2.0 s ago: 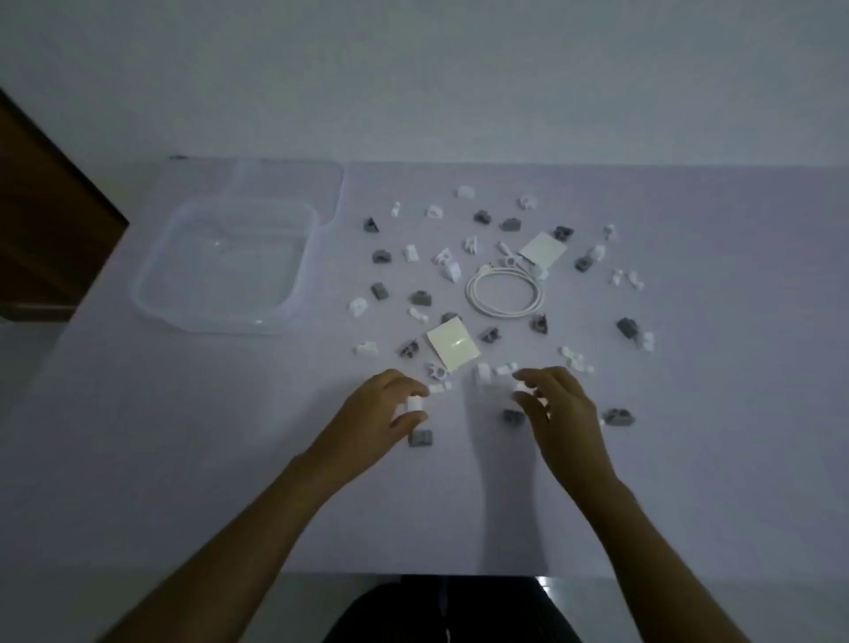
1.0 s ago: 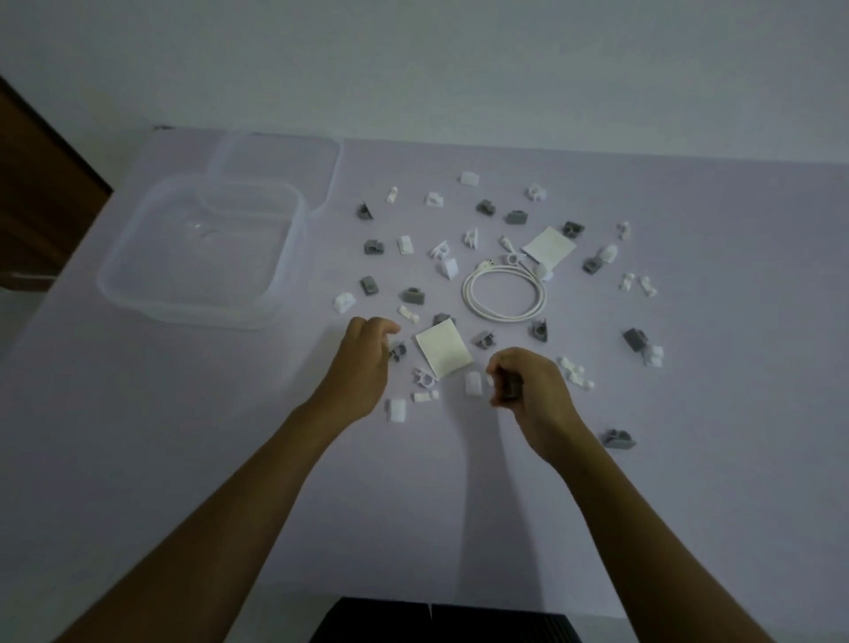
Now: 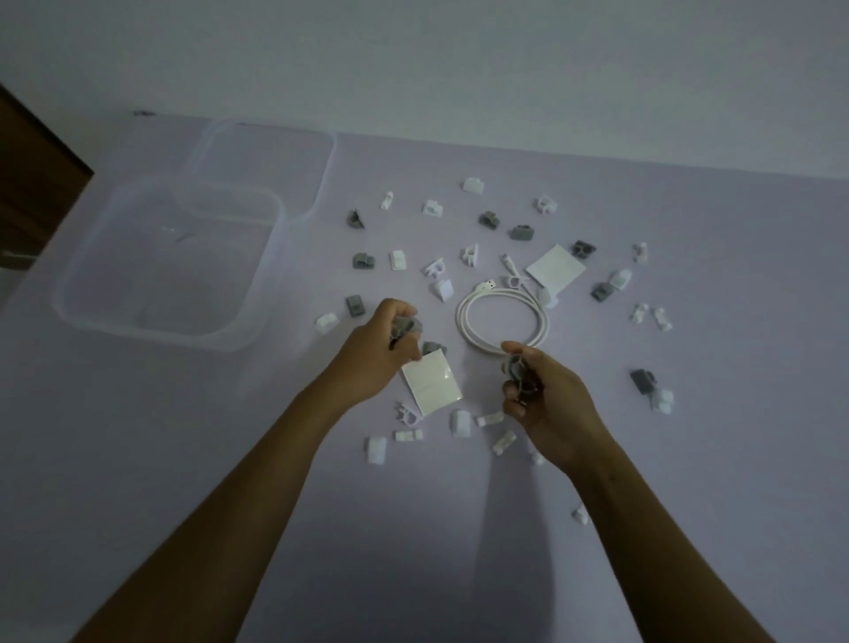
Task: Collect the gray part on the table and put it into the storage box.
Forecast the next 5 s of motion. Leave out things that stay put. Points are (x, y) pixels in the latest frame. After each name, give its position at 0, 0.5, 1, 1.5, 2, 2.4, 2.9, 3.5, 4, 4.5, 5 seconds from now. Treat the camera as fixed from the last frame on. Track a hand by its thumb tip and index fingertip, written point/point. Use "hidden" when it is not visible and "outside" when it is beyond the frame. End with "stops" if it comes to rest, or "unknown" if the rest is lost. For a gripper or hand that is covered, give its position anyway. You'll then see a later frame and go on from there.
gray cable clip: (434, 349) (434, 349) (440, 348) (463, 317) (504, 372) hidden hidden hidden hidden hidden hidden
gray cable clip: (540, 367) (540, 367) (543, 368) (568, 380) (634, 401) hidden hidden hidden hidden hidden hidden
gray cable clip: (616, 499) (616, 499) (616, 499) (616, 499) (616, 499) (616, 499) (625, 502) (619, 404) hidden hidden hidden
gray cable clip: (643, 381) (643, 381) (643, 381) (643, 381) (643, 381) (643, 381) (643, 381) (647, 380) (664, 332) (548, 324) hidden
left hand: (415, 332)/(416, 318) (432, 314)/(419, 319) (438, 347)/(434, 332) (462, 320)/(446, 328) (494, 351)/(522, 357) (603, 466)/(587, 469) (640, 508)/(618, 478) (638, 402)/(609, 404) (575, 314)/(579, 337) (441, 295)/(467, 320) (234, 233)/(236, 250)
right hand: (523, 355)/(501, 351) (543, 348)/(549, 369) (530, 369)/(542, 355) (546, 357)/(539, 368) (643, 380)/(632, 377) (704, 420)/(699, 424) (690, 412)/(696, 406) (653, 376)/(656, 381) (668, 330)/(654, 327) (551, 322)/(537, 307) (359, 276)/(346, 269)

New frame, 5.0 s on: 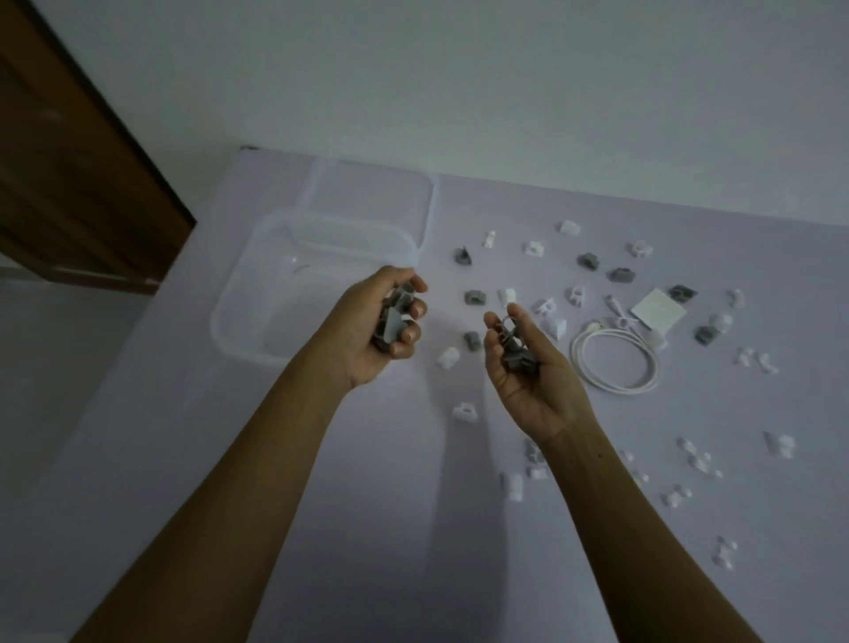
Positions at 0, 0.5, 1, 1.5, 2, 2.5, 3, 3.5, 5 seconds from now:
left hand: (414, 276)/(421, 292) (305, 310)/(296, 315) (281, 354)/(283, 347) (278, 343)/(290, 328) (221, 251)/(239, 245) (223, 274)/(225, 246) (224, 275)/(228, 248) (228, 275)/(229, 249) (471, 340)/(479, 322)
right hand: (515, 317)/(501, 310) (344, 276)/(331, 270) (336, 282)/(323, 275) (333, 282)/(320, 277) (328, 293)/(318, 300) (287, 314)/(286, 318) (276, 304)/(279, 320) (271, 285)/(283, 311) (517, 350)/(509, 342)

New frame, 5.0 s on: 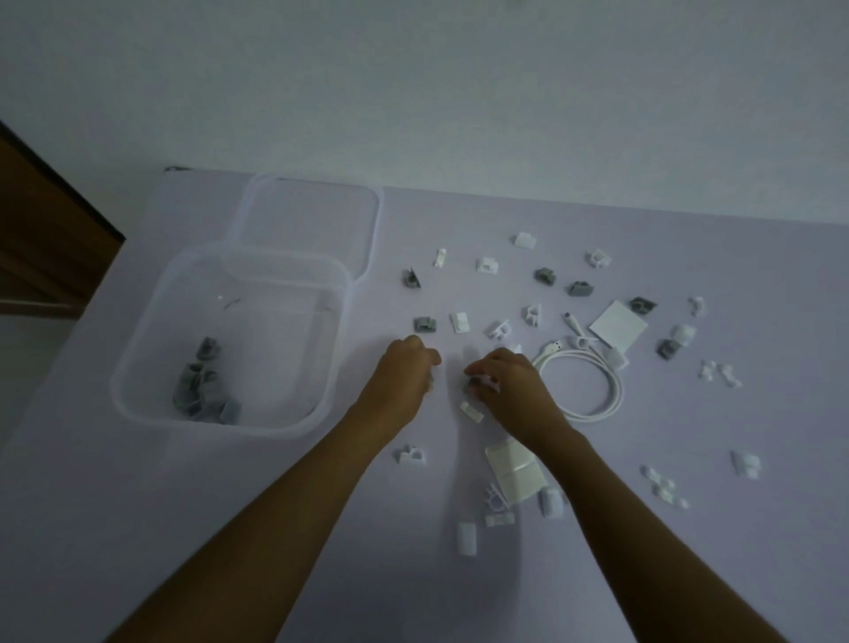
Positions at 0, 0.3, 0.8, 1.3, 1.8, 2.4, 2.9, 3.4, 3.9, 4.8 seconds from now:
gray cable clip: (478, 383) (491, 361) hidden hidden hidden hidden hidden hidden hidden hidden
gray cable clip: (545, 276) (545, 276) (545, 276) (545, 276) (545, 276) (573, 274) (699, 320) hidden hidden hidden
gray cable clip: (642, 305) (642, 305) (642, 305) (642, 305) (642, 305) (642, 305) (642, 305) (646, 303) (653, 281) hidden
gray cable clip: (667, 349) (667, 349) (667, 349) (667, 349) (667, 349) (667, 349) (667, 349) (667, 349) (672, 346) (604, 366)
left hand: (427, 374)/(436, 352) (440, 365)/(431, 359) (422, 306)/(422, 295) (431, 316)/(423, 317) (413, 262)/(399, 276) (426, 267)/(408, 272) (590, 268)/(593, 269) (667, 316)/(647, 288) (666, 258)/(650, 285) (499, 297)/(529, 316)
right hand: (475, 384)/(468, 373) (496, 354)/(485, 343) (576, 283)/(568, 293) (578, 286)/(583, 285) (572, 264)/(576, 278) (578, 260)/(575, 271) (721, 301)/(710, 309) (714, 336)/(725, 358) (674, 346)/(677, 338) (616, 351)/(593, 347)

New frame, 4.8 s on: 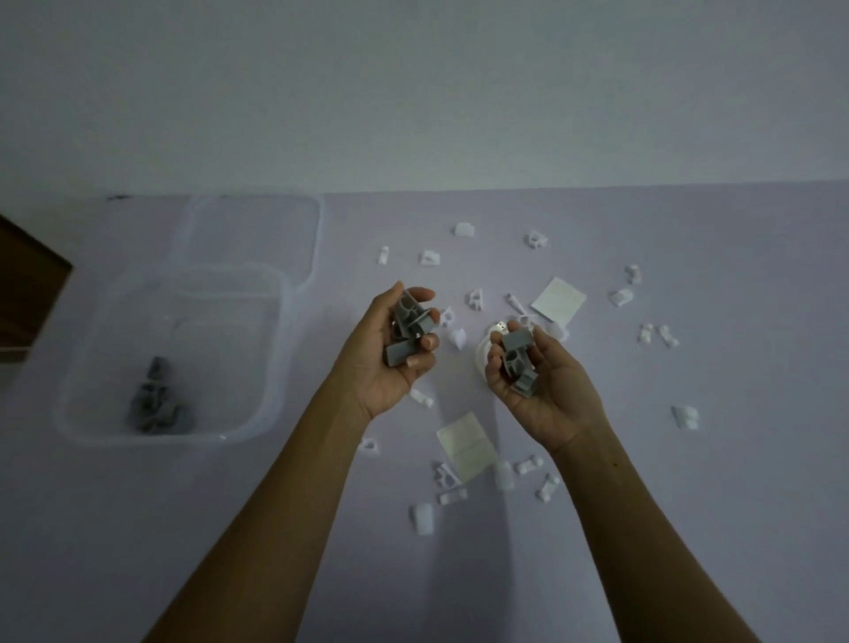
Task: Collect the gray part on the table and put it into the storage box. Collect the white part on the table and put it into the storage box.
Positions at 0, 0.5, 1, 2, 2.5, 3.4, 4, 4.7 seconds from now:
left hand: (406, 286)/(432, 300) (152, 318)/(176, 332) (140, 363)/(137, 377) (25, 346)/(41, 325) (61, 375)/(56, 345) (65, 376)/(62, 347) (45, 371)/(38, 346) (328, 374)/(335, 359)
right hand: (527, 325)/(505, 324) (328, 337)/(305, 341) (188, 360)/(168, 361) (178, 359)/(166, 367) (100, 381)/(96, 393) (158, 354)/(152, 334) (172, 340)/(150, 321) (365, 432)/(364, 410)

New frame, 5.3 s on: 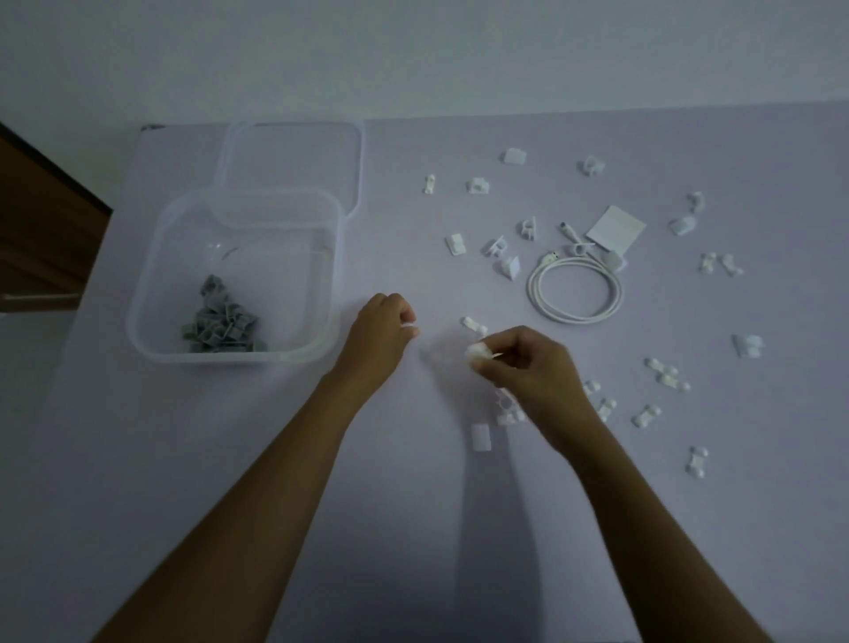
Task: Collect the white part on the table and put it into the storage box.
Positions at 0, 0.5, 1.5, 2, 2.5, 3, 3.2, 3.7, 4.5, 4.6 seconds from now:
white cable clip: (505, 399) (505, 399) (700, 391) hidden hidden hidden hidden hidden hidden hidden
white cable clip: (556, 399) (556, 399) (556, 399) (561, 391) (558, 374) (556, 359) (555, 352) hidden hidden hidden
white cable clip: (748, 346) (748, 346) (748, 346) (748, 346) (748, 346) (749, 342) (758, 313) hidden hidden hidden
white cable clip: (614, 261) (614, 261) (614, 261) (614, 261) (614, 261) (614, 261) (614, 261) (614, 261) (659, 244) (692, 237)
left hand: (412, 327)/(407, 321) (490, 424)/(471, 419) (479, 390)/(472, 370) (564, 383)/(563, 378) (576, 388)/(565, 370) (582, 372)/(562, 357) (580, 337)/(572, 332) (507, 241)/(520, 240) (521, 260)/(499, 253) (524, 257)/(505, 254)
right hand: (481, 359)/(485, 345) (509, 373)/(525, 387) (705, 353)/(700, 361) (730, 370)/(727, 379) (763, 343)/(786, 318) (765, 317)/(749, 315) (767, 303)/(750, 291) (636, 226)/(637, 237) (659, 222)/(656, 238) (688, 215)/(689, 223)

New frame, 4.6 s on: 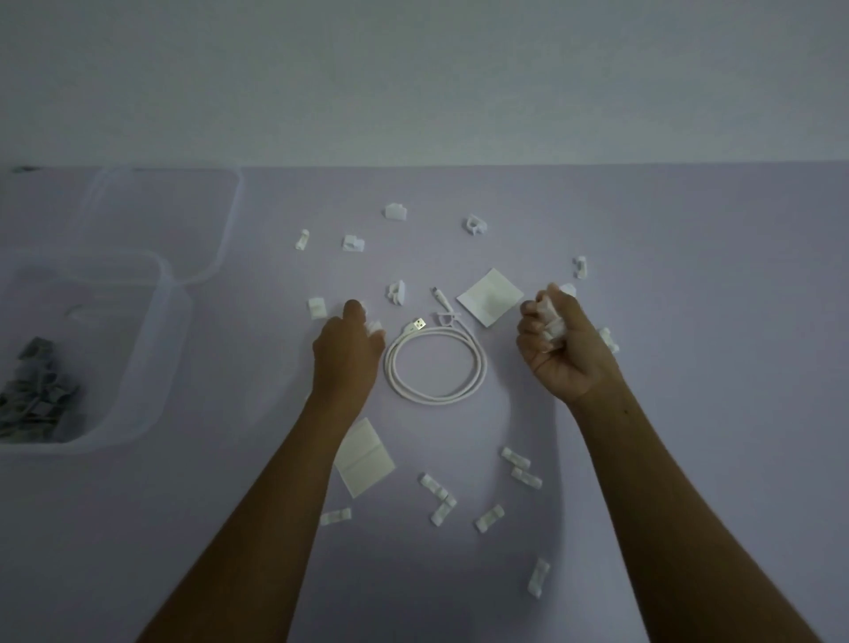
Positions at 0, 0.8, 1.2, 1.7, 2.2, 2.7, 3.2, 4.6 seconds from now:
white cable clip: (373, 326) (412, 293) hidden hidden hidden hidden hidden hidden
left hand: (381, 323)/(363, 319) (413, 289)/(426, 300) (408, 286)/(427, 309) (368, 319)/(378, 334) (125, 321)/(126, 342) (134, 392)/(137, 394) (98, 376)/(121, 373) outside
right hand: (541, 289)/(541, 298) (563, 279)/(569, 282) (567, 277)/(552, 280) (495, 309)/(466, 302) (269, 325)/(247, 323) (147, 334)/(120, 333) (128, 341)/(111, 341) (88, 380)/(72, 397)

